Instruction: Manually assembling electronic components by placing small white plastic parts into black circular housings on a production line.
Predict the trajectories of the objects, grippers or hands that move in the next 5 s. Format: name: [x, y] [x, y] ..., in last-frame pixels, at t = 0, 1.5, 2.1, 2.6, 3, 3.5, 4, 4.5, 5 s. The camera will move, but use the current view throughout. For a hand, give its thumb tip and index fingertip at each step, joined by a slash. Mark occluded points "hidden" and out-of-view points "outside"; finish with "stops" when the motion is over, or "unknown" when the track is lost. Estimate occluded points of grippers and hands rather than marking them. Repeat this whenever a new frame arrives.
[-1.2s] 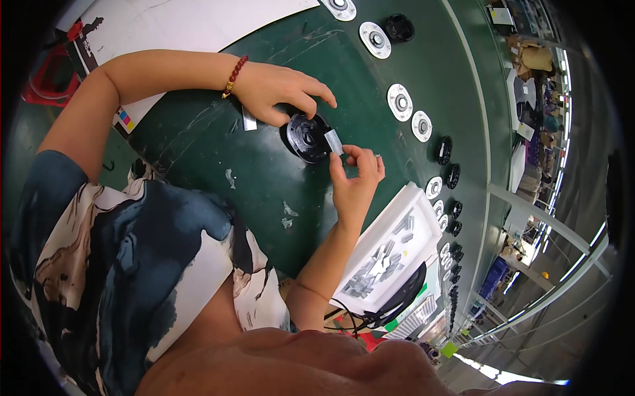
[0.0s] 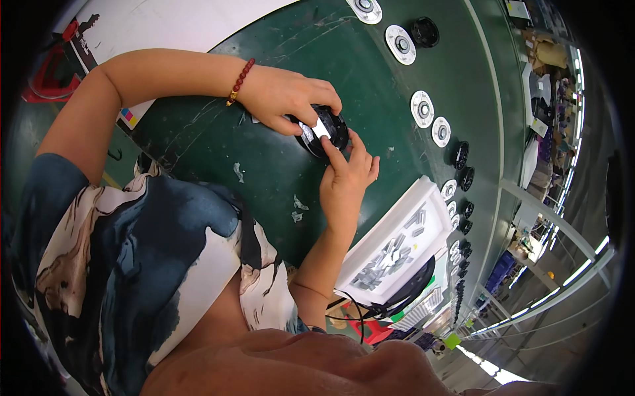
black circular housing: [323, 132] [398, 164] [468, 115] [451, 93] stops
small silvery-white rectangular part: [319, 129] [395, 161] [467, 116] [449, 94] stops
black circular housing: [425, 33] [425, 33] [425, 33] [425, 33] [415, 41] [346, 112] [333, 133] stops
small silvery-white rectangular part: hidden hidden hidden hidden hidden hidden [347, 135] [330, 128] [329, 130]
left hand: [295, 131]/[300, 125] [336, 123]/[380, 125] [432, 97]/[455, 92] [437, 69]/[454, 75] [424, 29]/[425, 27] [359, 85]/[357, 80] [310, 125]/[320, 113] [303, 134]/[311, 117] [304, 134]/[314, 127]
right hand: [334, 162]/[324, 141] [380, 258]/[389, 255] [386, 254]/[390, 254] [385, 252]/[390, 252] [394, 242]/[396, 243] [403, 208]/[409, 209] [344, 150]/[357, 146] [331, 141]/[343, 135] [340, 162]/[335, 140]

